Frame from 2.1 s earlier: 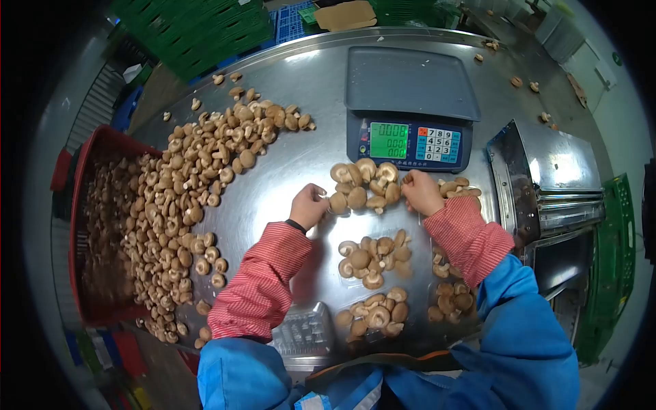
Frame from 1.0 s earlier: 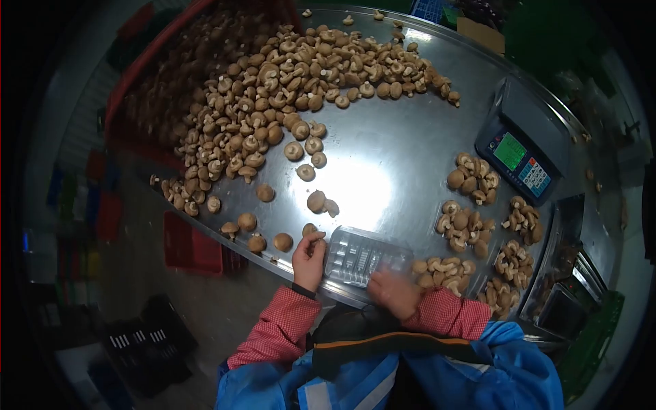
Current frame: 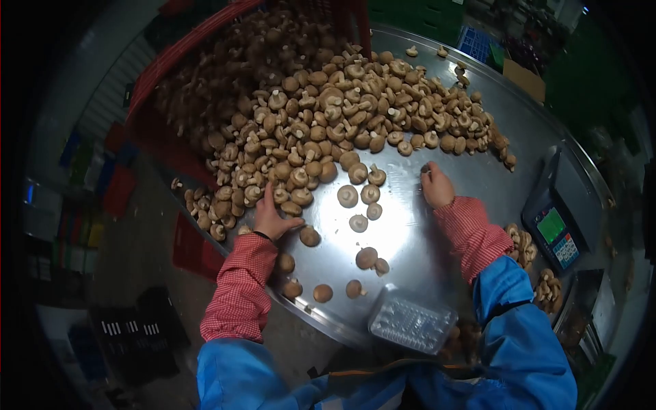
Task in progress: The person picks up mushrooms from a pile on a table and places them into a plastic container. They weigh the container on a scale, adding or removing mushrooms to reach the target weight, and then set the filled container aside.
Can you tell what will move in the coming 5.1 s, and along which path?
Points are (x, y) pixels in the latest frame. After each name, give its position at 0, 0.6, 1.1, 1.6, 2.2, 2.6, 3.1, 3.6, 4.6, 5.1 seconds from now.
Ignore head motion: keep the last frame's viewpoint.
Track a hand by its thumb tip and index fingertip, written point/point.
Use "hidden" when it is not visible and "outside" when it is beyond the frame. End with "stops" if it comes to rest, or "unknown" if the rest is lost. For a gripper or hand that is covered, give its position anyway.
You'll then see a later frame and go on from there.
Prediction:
clear plastic mushroom tray: (402, 190) (374, 188) (392, 211) (362, 240) (352, 256) (423, 241) (566, 199) (570, 197) (574, 194) (574, 194)
brown shiitake mushroom: hidden hidden hidden (340, 208) (333, 224) (421, 201) (581, 170) (584, 163) hidden hidden
left hand: (299, 223)/(267, 182) (381, 201)/(339, 167) (382, 196)/(358, 168) (351, 208)/(342, 197) (346, 228)/(340, 215) (429, 207)/(426, 197) (585, 176)/(581, 165) (588, 170)/(585, 157) (550, 171)/(547, 169) (566, 171)/(562, 167)
right hand: (425, 173)/(427, 167) (390, 169)/(385, 169) (419, 192)/(405, 195) (405, 227)/(400, 227) (376, 237)/(387, 224) (471, 222)/(461, 224) (591, 211)/(586, 209) (592, 211)/(590, 208) (598, 215)/(596, 213) (597, 199)/(597, 196)

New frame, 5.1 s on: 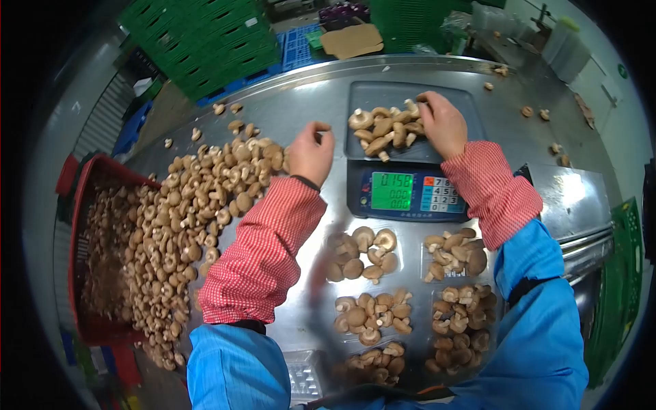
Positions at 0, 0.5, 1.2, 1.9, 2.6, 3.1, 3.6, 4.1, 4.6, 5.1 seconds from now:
clear plastic mushroom tray: (386, 128) (386, 128) (386, 128) (409, 131) (565, 206) stops
clear plastic mushroom tray: (301, 376) (301, 376) (301, 376) (301, 376) (301, 376) (301, 376) (301, 376) (296, 369) (258, 379) (245, 253)
left hand: (328, 133)/(326, 131) (269, 266)/(271, 264) (311, 207)/(315, 204) (376, 137)/(368, 135) (548, 213)/(542, 199) (396, 312)/(401, 297) (229, 394)/(229, 390) (230, 390)/(231, 387) (226, 388)/(230, 378) (190, 320)/(157, 302)
right hand: (421, 107)/(420, 102) (295, 166)/(299, 160) (403, 97)/(408, 95) (449, 128)/(449, 128) (592, 210)/(591, 210) unknown

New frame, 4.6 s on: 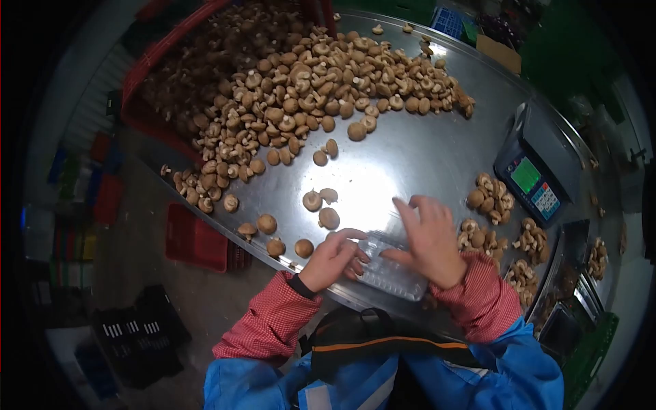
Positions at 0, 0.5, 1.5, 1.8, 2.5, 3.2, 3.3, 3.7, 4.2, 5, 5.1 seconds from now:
clear plastic mushroom tray: (395, 251) (387, 143) (365, 159) (359, 163) (357, 166) (287, 208) (296, 210) (355, 195) (521, 150) (559, 152) (559, 152)
large brown shiitake mushroom: hidden hidden hidden hidden hidden (332, 205) (325, 186) (371, 188) (538, 154) (565, 161) (565, 161)
left hand: (357, 248)/(363, 238) (294, 166)/(265, 127) (364, 153)/(349, 122) (340, 144)/(332, 141) (348, 149)/(333, 134) (270, 196)/(261, 178) (278, 200)/(270, 182) (342, 183)/(337, 161) (527, 126)/(526, 121) (555, 115)/(548, 102) (572, 133)/(564, 119)
right hand: (390, 241)/(395, 216) (401, 115)/(404, 108) (389, 141)/(375, 143) (384, 147)/(374, 150) (378, 152)/(369, 153) (326, 216)/(327, 191) (325, 203)/(328, 175) (405, 169)/(405, 159) (551, 164)/(544, 163) (581, 170)/(581, 169) (585, 162)/(586, 159)

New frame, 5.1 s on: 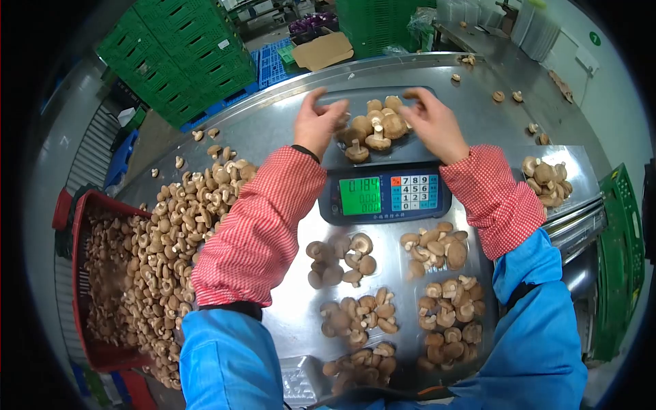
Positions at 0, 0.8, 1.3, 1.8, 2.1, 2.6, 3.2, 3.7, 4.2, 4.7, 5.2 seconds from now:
clear plastic mushroom tray: (373, 128) (373, 128) (372, 130) (273, 254) (265, 310) (265, 321) stops
clear plastic mushroom tray: (301, 380) (301, 380) (301, 380) (301, 380) (301, 380) (301, 380) (286, 374) (263, 391) (228, 311) (196, 298) (202, 309)
large brown shiitake mushroom: (394, 126) (394, 126) (389, 131) (284, 257) (274, 314) hidden hidden hidden hidden hidden hidden
left hand: (346, 102)/(330, 93) (304, 166)/(301, 155) (336, 151)/(331, 145) (247, 287)/(243, 278) (250, 334)/(246, 326) (216, 373)/(212, 366) (227, 404)/(224, 399) (227, 404)/(235, 396) (177, 373)/(165, 370) (190, 328)/(162, 312) (187, 321)/(164, 316)
right hand: (401, 110)/(408, 99) (414, 107)/(418, 104) (414, 123)/(411, 123) (315, 231)/(314, 226) (291, 294)/(294, 292) outside/(271, 408) outside/(289, 407) outside (205, 304)/(205, 298) (186, 288)/(185, 281) (191, 297)/(192, 303)

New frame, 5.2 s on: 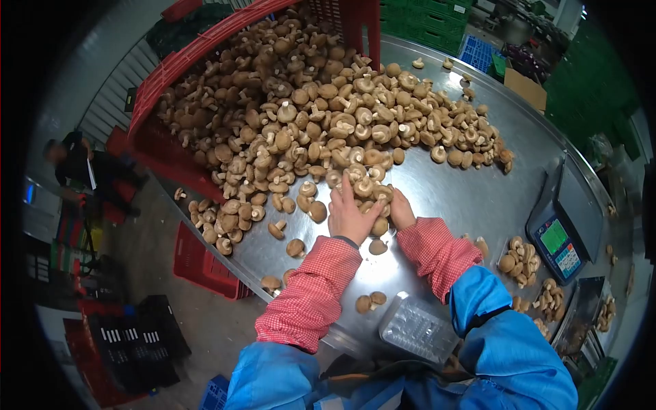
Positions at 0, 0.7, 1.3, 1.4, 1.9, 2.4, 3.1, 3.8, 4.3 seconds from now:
clear plastic mushroom tray: (367, 200) (362, 254) (487, 242) (516, 232) (582, 210) stops
small brown shiitake mushroom: hidden hidden hidden hidden hidden hidden hidden (358, 306) (573, 245)
left hand: (382, 205)/(343, 175) (352, 241)/(338, 229) (496, 217)/(483, 226) (517, 212)/(507, 218) (580, 187)/(574, 181) (572, 192)/(569, 189) (419, 330)/(419, 329) (344, 312)/(358, 300) (374, 309)/(375, 299)
right hand: (390, 184)/(376, 188) (388, 242)/(368, 249) (532, 240)/(525, 243) (552, 237)/(545, 239) (595, 229)/(591, 226) (604, 241)/(603, 238) (486, 271)/(483, 268) (360, 313)/(356, 295) (577, 244)/(573, 241)

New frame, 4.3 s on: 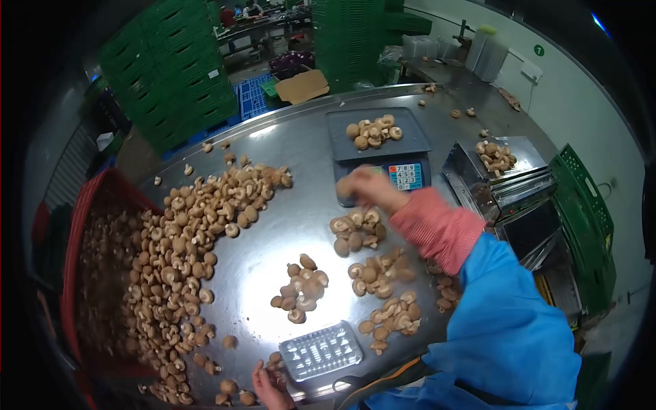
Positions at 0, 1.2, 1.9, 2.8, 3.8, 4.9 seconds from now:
clear plastic mushroom tray: (373, 132) (373, 132) (373, 132) (370, 134) (293, 218) (284, 217)
left hand: (263, 368)/(263, 361) (264, 376)/(265, 370) (347, 267)/(348, 263) (345, 144)/(342, 141) (271, 240)/(271, 232) (277, 237)/(266, 225)
right hand: (345, 185)/(347, 183) (259, 247)/(267, 231) (367, 128)/(367, 120) (397, 129)/(397, 130) (314, 198)/(313, 195) (284, 213)/(285, 209)

